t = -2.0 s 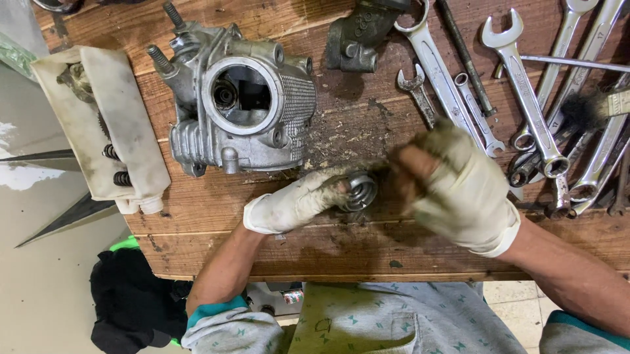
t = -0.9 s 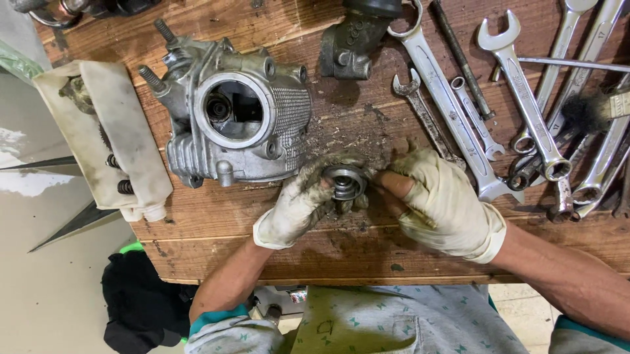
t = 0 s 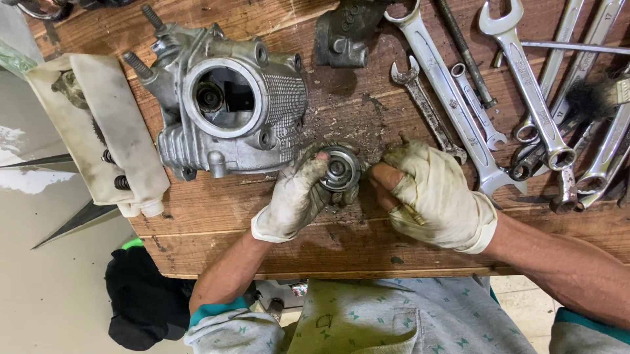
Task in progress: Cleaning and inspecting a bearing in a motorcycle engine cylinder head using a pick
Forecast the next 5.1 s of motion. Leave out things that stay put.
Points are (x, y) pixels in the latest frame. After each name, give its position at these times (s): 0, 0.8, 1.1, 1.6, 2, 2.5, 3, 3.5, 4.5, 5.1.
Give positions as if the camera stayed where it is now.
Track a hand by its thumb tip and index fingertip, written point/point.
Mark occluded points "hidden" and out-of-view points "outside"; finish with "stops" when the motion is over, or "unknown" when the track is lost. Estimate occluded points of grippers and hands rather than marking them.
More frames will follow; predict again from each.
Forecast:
round metal bearing cap: (338, 168) (338, 166) (337, 165) (336, 166) (337, 167) (338, 165) (338, 170) (343, 176) (348, 185) (353, 193)
thin brass-handled pick: (399, 202) (389, 218) (388, 214) (398, 201) (397, 205) (386, 214) (411, 192) (404, 186) (411, 168) (407, 169)
left hand: (326, 159)/(342, 148) (328, 151)/(339, 148) (326, 149)/(341, 148) (328, 153)/(337, 150) (327, 153)/(336, 150) (327, 151)/(334, 151) (328, 155)/(332, 150) (337, 162)/(335, 150) (360, 170)/(360, 154) (359, 180)/(364, 159)
right hand: (378, 185)/(374, 168) (380, 203)/(365, 182) (378, 197)/(365, 182) (381, 187)/(368, 172) (378, 181)/(371, 176) (370, 205)/(362, 183) (387, 182)/(379, 170) (380, 172)/(376, 162) stops

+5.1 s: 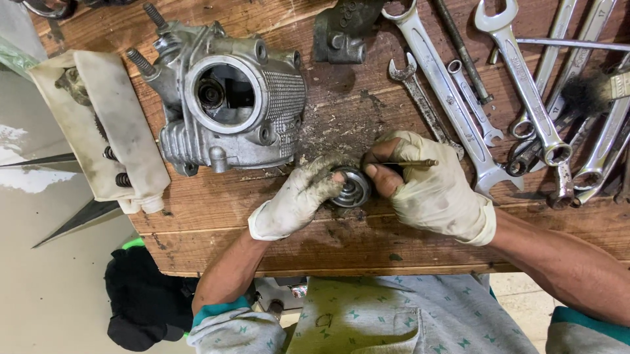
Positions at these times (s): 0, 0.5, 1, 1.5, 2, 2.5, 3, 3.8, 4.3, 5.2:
round metal bearing cap: (348, 188) (344, 194) (336, 175) (339, 170) (336, 169) (336, 169) (335, 170) (335, 170) (336, 170) (337, 177)
thin brass-handled pick: (401, 163) (439, 170) (421, 172) (416, 169) (407, 178) (407, 173) (408, 172) (405, 174) (401, 184) (406, 175)
left hand: (354, 175)/(359, 155) (326, 187)/(345, 167) (309, 180)/(348, 137) (312, 177)/(346, 139) (314, 180)/(342, 139) (314, 179)/(341, 141) (312, 175)/(341, 141) (312, 175)/(341, 140) (314, 176)/(341, 141) (313, 181)/(347, 147)
right hand: (373, 166)/(371, 158) (400, 166)/(402, 176) (386, 167)/(387, 161) (383, 163)/(386, 162) (377, 169)/(380, 164) (376, 166)/(378, 162) (378, 166)/(378, 161) (376, 167)/(375, 162) (380, 175)/(374, 172) (376, 166)/(376, 162)

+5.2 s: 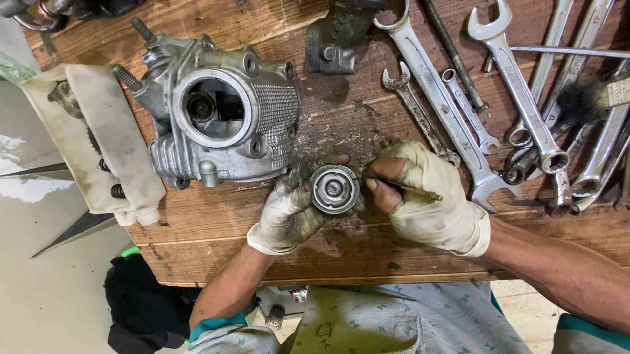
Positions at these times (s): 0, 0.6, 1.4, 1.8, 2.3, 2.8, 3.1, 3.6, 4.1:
round metal bearing cap: (334, 189) (335, 192) (341, 204) (333, 199) (330, 191) (333, 187) (335, 181) stops
thin brass-handled pick: (404, 187) (401, 196) (406, 173) (396, 184) (390, 230) (405, 196) (404, 187) (401, 202) (404, 200)
left hand: (309, 194)/(344, 157) (310, 195)/(344, 162) (314, 200)/(357, 175) (307, 193)/(351, 169) (310, 193)/(334, 165) (311, 197)/(336, 159) (323, 198)/(338, 152) (337, 190)/(336, 150) (335, 183)/(337, 152)
right hand: (373, 178)/(372, 173) (373, 187)/(372, 177) (371, 177)/(371, 174) (367, 181)/(368, 174) (367, 205)/(361, 196) (380, 183)/(377, 179) (377, 181)/(377, 177) (369, 191)/(371, 184) (375, 186)/(374, 180)

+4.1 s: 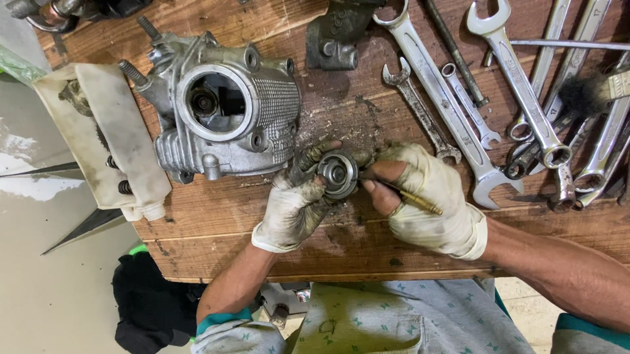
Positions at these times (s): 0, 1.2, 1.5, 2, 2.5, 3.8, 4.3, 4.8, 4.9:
thin brass-handled pick: (403, 194) (402, 196) (399, 201) (378, 225) (396, 208) (398, 193) (394, 208) (400, 189) (400, 186)
left hand: (335, 178)/(337, 149) (343, 180)/(337, 150) (345, 182)/(337, 151) (345, 176)/(334, 148) (343, 181)/(332, 151) (343, 181)/(330, 154) (344, 179)/(329, 149) (343, 182)/(328, 153) (347, 187)/(332, 157)
right hand: (374, 181)/(373, 174) (374, 177)/(368, 173) (374, 183)/(366, 175) (367, 200)/(354, 194) (373, 186)/(364, 179) (379, 176)/(371, 171) (378, 187)/(369, 178) (379, 173)/(372, 165) (377, 167)/(373, 161)

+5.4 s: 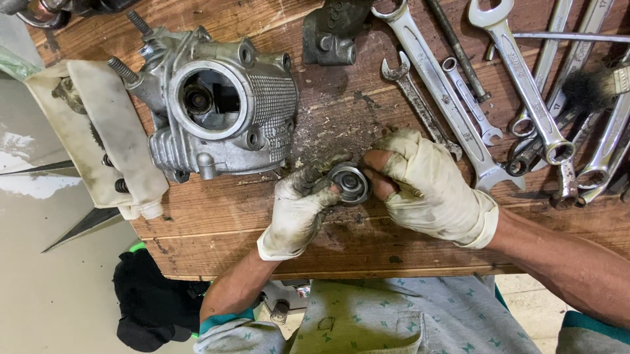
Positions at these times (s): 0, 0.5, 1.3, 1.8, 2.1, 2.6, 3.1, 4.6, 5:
round metal bearing cap: (349, 183) (341, 175) (351, 188) (325, 182) (331, 198) (331, 172) (338, 173) (339, 177) (342, 181)
thin brass-handled pick: (396, 181) (400, 187) (393, 186) (401, 206) (432, 217) (412, 188) (402, 188) (399, 184) (396, 185)
left hand: (354, 188)/(338, 157) (344, 180)/(329, 153) (351, 195)/(338, 163) (325, 188)/(319, 153) (311, 210)/(327, 171) (332, 192)/(330, 143) (334, 189)/(331, 144) (340, 189)/(333, 150) (341, 193)/(334, 155)
right hand: (372, 171)/(361, 161) (375, 174)/(365, 166) (373, 167)/(362, 165) (380, 202)/(373, 191) (395, 201)/(397, 191) (382, 178)/(385, 166) (375, 174)/(372, 163) (372, 172)/(370, 159) (370, 174)/(367, 159)

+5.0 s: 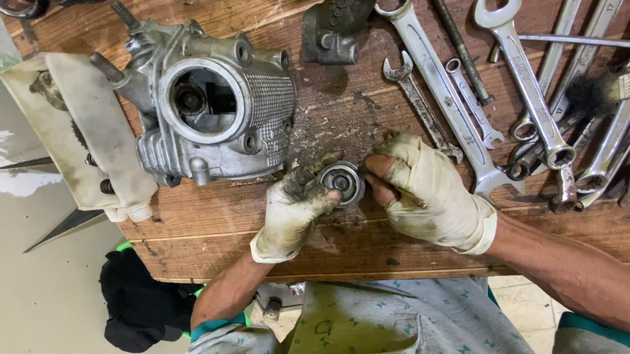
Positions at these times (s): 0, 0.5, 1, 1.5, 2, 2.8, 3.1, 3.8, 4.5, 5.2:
round metal bearing cap: (341, 184) (336, 176) (338, 180) (349, 197) (343, 186) (340, 232) (338, 198) (337, 182) (338, 179) (338, 177)
thin brass-handled pick: (397, 190) (390, 206) (398, 196) (394, 188) (400, 188) (429, 205) (435, 198) (407, 200) (400, 192) (401, 194)
left hand: (340, 197)/(333, 157) (337, 188)/(327, 148) (339, 193)/(331, 154) (347, 206)/(345, 170) (340, 201)/(335, 159) (326, 255)/(341, 200) (332, 239)/(337, 166) (339, 193)/(329, 149) (348, 193)/(331, 149) (348, 190)/(329, 147)
right hand: (370, 178)/(367, 163) (368, 193)/(362, 180) (371, 182)/(370, 168) (366, 182)/(363, 166) (375, 177)/(371, 167) (393, 194)/(386, 182) (395, 186)/(398, 173) (380, 187)/(376, 179) (375, 181)/(363, 172) (371, 181)/(363, 173)

